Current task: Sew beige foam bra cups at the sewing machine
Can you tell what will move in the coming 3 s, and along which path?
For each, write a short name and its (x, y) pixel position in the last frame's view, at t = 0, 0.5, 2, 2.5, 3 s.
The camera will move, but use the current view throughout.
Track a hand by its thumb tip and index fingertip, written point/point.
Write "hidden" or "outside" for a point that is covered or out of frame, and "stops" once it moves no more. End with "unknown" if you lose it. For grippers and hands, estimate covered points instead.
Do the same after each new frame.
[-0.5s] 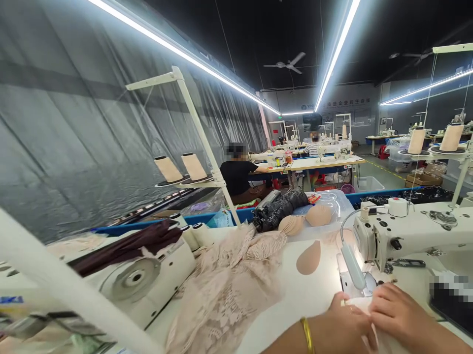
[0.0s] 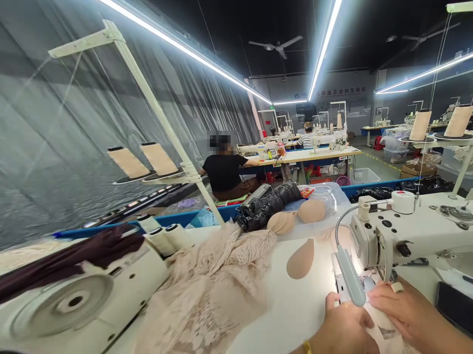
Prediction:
beige lace piece with foam bra cup: (383, 325) (384, 322) (371, 321) (371, 311) (365, 310)
left hand: outside/(370, 341) outside/(375, 325) (360, 335)/(354, 330) unknown

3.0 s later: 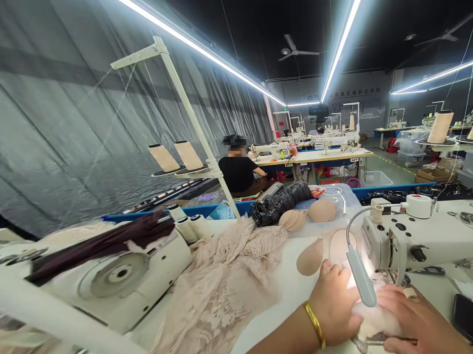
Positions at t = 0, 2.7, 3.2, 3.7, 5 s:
beige lace piece with foam bra cup: (374, 313) (378, 308) (377, 307) (377, 307) (371, 299)
left hand: (363, 321)/(362, 303) (354, 301)/(353, 304) (362, 304)/(356, 307) (361, 306)/(364, 305) (373, 319)/(364, 318)
right hand: (385, 326)/(373, 302) (393, 297)/(380, 289) (391, 296)/(383, 282) (395, 302)/(383, 288) (391, 312)/(379, 314)

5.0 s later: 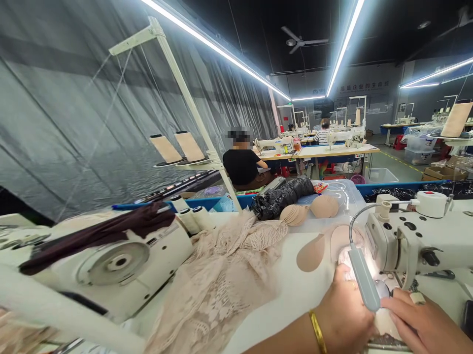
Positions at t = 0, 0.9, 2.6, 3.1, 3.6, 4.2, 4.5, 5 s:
beige lace fabric piece: hidden hidden hidden hidden hidden outside (296, 353) outside
dark metal scissors: (441, 275) (441, 275) (441, 275) (441, 275) (418, 272) outside (419, 353) outside
left hand: (375, 321)/(365, 319) (355, 306)/(350, 306) outside unknown
right hand: (394, 314)/(380, 315) (392, 304)/(377, 292) unknown

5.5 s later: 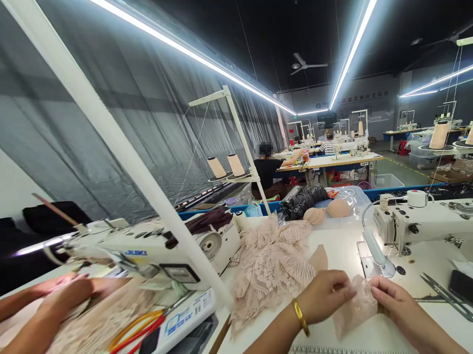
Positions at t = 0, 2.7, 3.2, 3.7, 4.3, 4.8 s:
beige lace fabric piece: (356, 305) hidden hidden (363, 307) (359, 318) (351, 281)
stack of beige foam bra cups: (314, 216) (313, 210) (312, 253) stops
left hand: (355, 293)/(340, 298) (322, 220)/(318, 214) (309, 248)/(309, 241) unknown

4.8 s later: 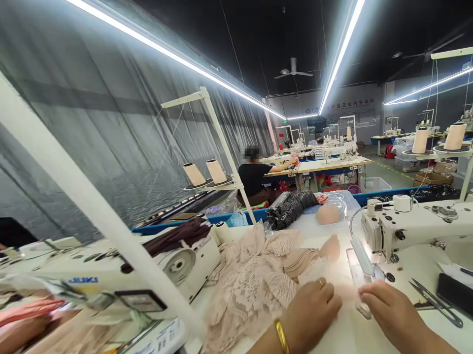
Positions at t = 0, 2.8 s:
beige lace fabric piece: (341, 295) (367, 291)
single beige foam bra cup: (347, 299) (372, 295)
left hand: (336, 311)/(331, 314) (366, 281)/(362, 278)
right hand: (368, 302)/(358, 306) (387, 286)/(380, 291)

